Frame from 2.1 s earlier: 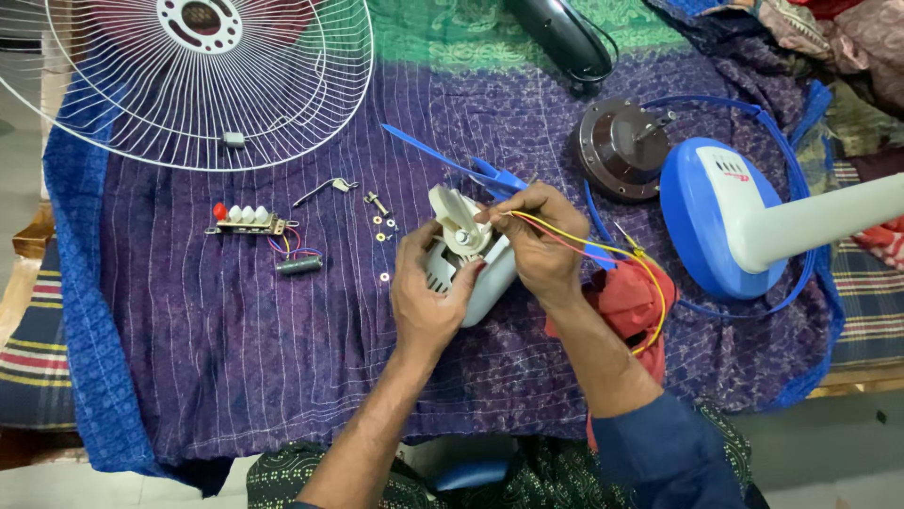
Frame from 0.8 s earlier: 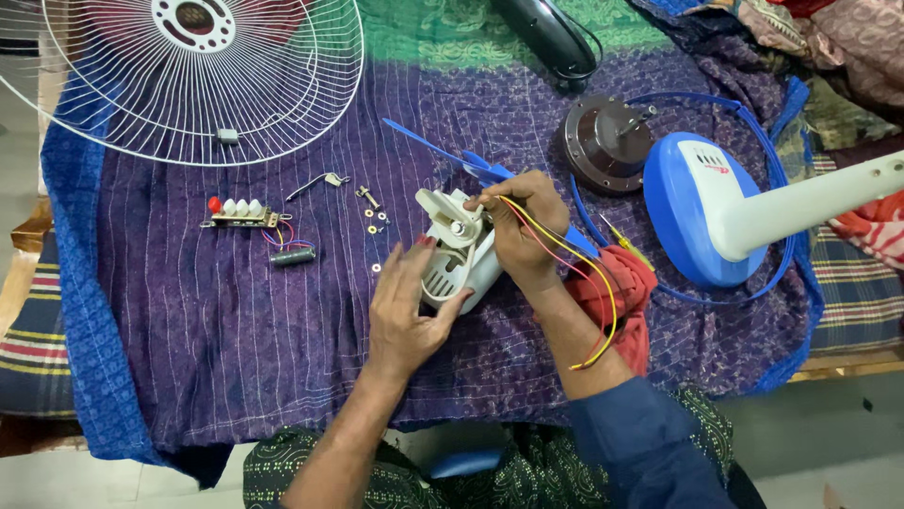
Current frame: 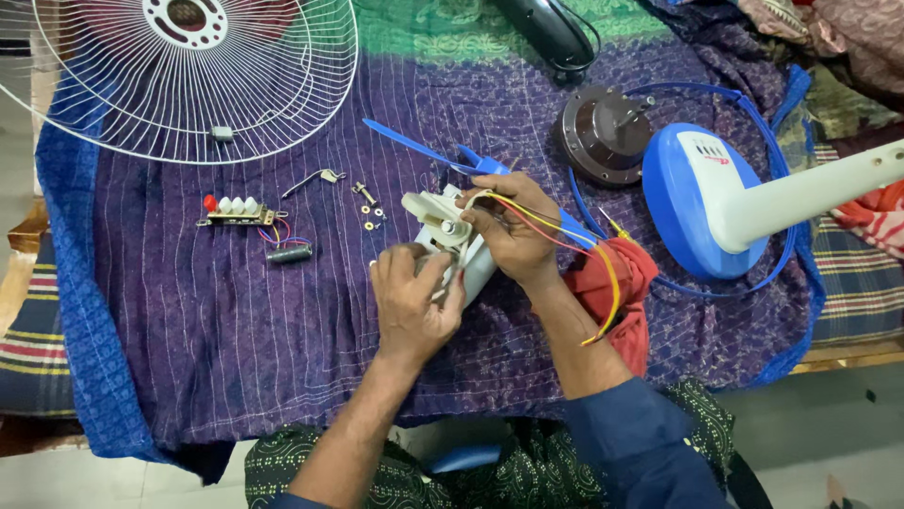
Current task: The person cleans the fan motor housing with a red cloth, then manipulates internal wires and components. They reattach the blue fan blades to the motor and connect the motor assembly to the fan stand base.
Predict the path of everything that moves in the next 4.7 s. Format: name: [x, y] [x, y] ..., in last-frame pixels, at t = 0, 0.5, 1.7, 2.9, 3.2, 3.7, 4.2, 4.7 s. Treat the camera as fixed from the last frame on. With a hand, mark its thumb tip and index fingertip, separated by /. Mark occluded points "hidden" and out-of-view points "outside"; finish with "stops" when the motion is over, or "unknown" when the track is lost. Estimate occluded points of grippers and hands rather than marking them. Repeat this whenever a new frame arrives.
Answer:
white fan motor with blue blades and wires: [456, 250] [463, 250] [466, 241] [487, 246] [493, 250] [482, 244] stops
left hand: [462, 276]/[449, 262] [470, 264]/[436, 237] [496, 262]/[445, 191] [488, 275]/[469, 199] [468, 272]/[468, 197] [485, 268]/[465, 196] [481, 253]/[454, 187] [482, 254]/[443, 197]
right hand: [466, 210]/[479, 184] [477, 217]/[484, 215] [482, 205]/[495, 207] [532, 215]/[547, 207] [531, 224]/[542, 216] [487, 275]/[495, 263] [504, 266]/[491, 254] [506, 269]/[494, 254]

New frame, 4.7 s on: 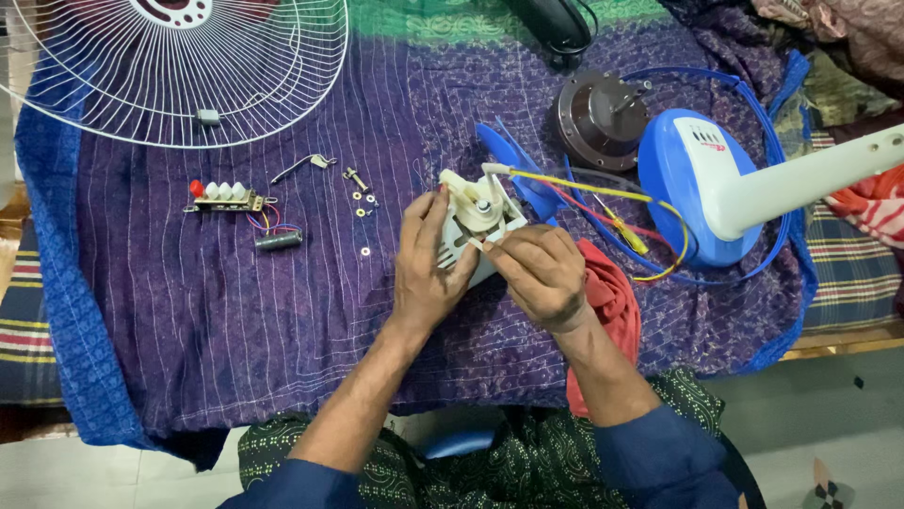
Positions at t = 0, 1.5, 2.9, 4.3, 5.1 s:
white fan motor with blue blades and wires: [477, 229] [482, 234] [496, 234] [516, 240] [513, 237]
left hand: [477, 244]/[437, 186] [501, 247]/[443, 173] [501, 250]/[468, 198] [496, 262]/[516, 214] [508, 280]/[506, 218]
right hand: [502, 260]/[489, 244] [506, 210]/[490, 178] [558, 226]/[566, 219] [570, 251]/[583, 244] [602, 224]/[609, 226]

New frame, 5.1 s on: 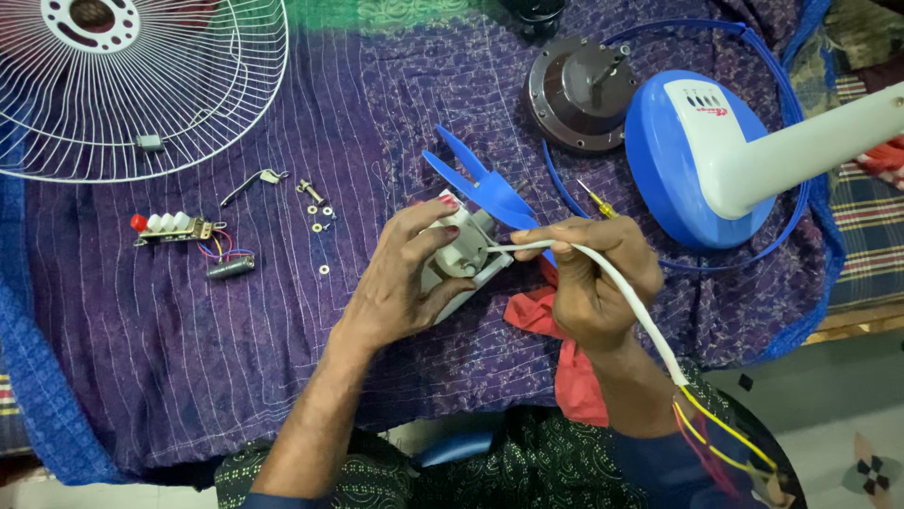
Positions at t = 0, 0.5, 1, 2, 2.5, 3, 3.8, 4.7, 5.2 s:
white fan motor with blue blades and wires: [460, 252] [459, 249] [458, 251] [449, 259] [440, 264] [434, 290] [453, 259] [453, 271] [474, 264]
left hand: [474, 291]/[451, 230] [478, 307]/[439, 250] [483, 315]/[451, 294] [470, 318]/[427, 270] [459, 306]/[414, 262] [446, 309]/[421, 262] [444, 322]/[418, 275] [443, 338]/[420, 307] [431, 312]/[421, 266]
right hand: [557, 234]/[565, 236] [539, 233]/[555, 230] [531, 240]/[540, 234] [526, 242]/[537, 233] [596, 248]/[584, 230] [378, 228]/[389, 214] [475, 452]/[496, 420] [489, 316]/[532, 259] [487, 303]/[492, 258]

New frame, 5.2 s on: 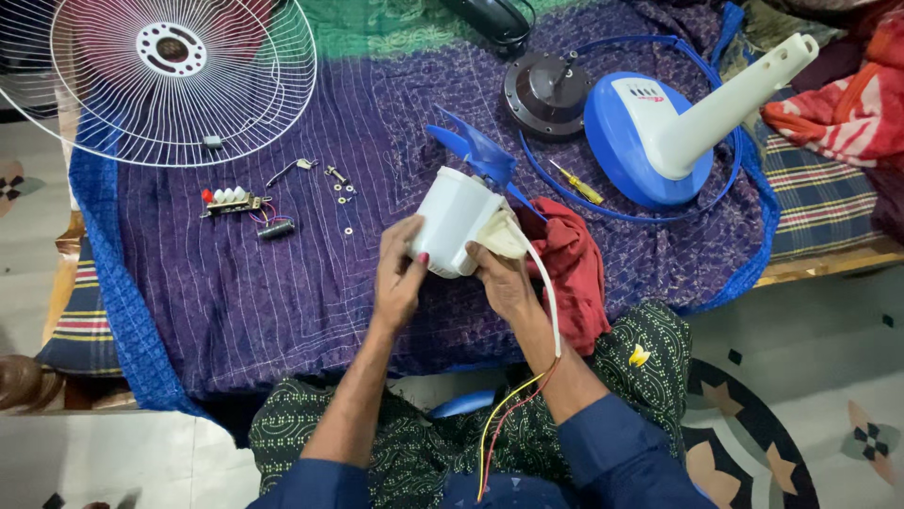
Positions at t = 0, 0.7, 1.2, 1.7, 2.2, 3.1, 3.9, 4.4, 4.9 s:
white fan motor with blue blades and wires: [459, 221] [421, 207] [384, 256] [384, 270] [386, 237] [413, 220] [351, 269] [374, 257] [388, 269]
left hand: [426, 256]/[418, 223] [355, 264]/[355, 199] [321, 210]/[359, 199] [322, 237]/[328, 217] [328, 192]/[325, 178] [383, 170]/[347, 149] [254, 245]/[269, 191] [296, 233]/[326, 217] [313, 265]/[317, 200]
right hand: [471, 250]/[476, 222] [488, 224]/[437, 203] [444, 260]/[400, 242] [465, 282]/[423, 242] [468, 227]/[425, 221] [453, 240]/[433, 232] [449, 253]/[436, 231] [462, 246]/[457, 221] [464, 273]/[457, 247]

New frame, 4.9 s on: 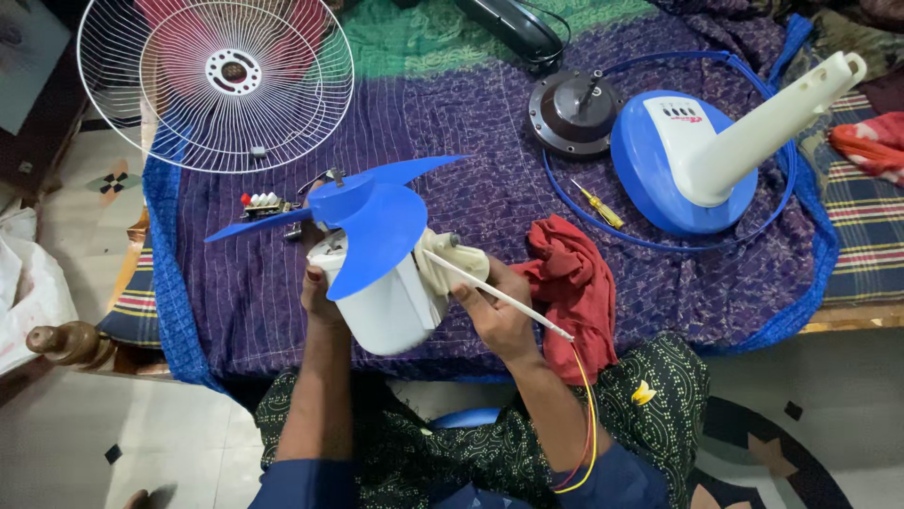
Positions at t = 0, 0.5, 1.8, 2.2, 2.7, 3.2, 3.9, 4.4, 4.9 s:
white fan motor with blue blades and wires: [384, 276] [377, 292] [383, 255] [387, 244] [386, 240] [397, 257] [398, 253] stops
left hand: [312, 266]/[331, 206] [311, 290]/[316, 199] [361, 257]/[369, 211] [357, 252]/[364, 213] [370, 236]/[367, 212] [365, 246]/[357, 227] [371, 246]/[362, 229] [377, 246]/[370, 231] [378, 245]/[373, 232]
right hand: [455, 286]/[456, 260] [453, 334]/[461, 278] [419, 289]/[413, 271] [426, 259]/[434, 235] [432, 250]/[427, 241] [433, 312]/[428, 282] [415, 315]/[411, 281] [438, 297]/[440, 263] [414, 299]/[422, 254]

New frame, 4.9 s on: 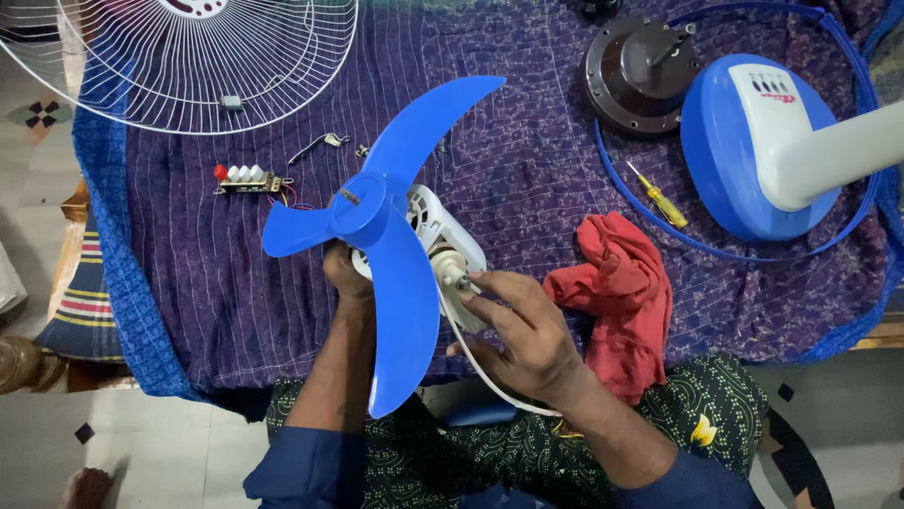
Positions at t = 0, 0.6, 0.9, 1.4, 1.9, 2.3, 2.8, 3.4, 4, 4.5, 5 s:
white fan motor with blue blades and wires: [414, 252] [402, 243] [410, 233] [407, 227] [418, 225] [430, 225] [437, 221] [434, 226] [437, 229] [439, 218] [436, 217]
left hand: [380, 233]/[371, 214] [367, 219]/[377, 202] [362, 219]/[378, 201] [343, 203]/[367, 187] [383, 215]/[369, 204] [490, 237]/[442, 189] [469, 215]/[447, 174] [484, 230]/[449, 185] [492, 241]/[454, 186] [501, 239]/[453, 172] [441, 241]/[401, 181]
right hand: [449, 344]/[464, 292] [462, 303]/[467, 262] [466, 308]/[485, 276] [452, 296]/[457, 286] [480, 250]/[473, 261] [474, 261]/[469, 256] [469, 257]/[470, 257] [475, 263]/[476, 264] [483, 258]/[484, 268] [498, 263]/[495, 270] [626, 263]/[626, 253]

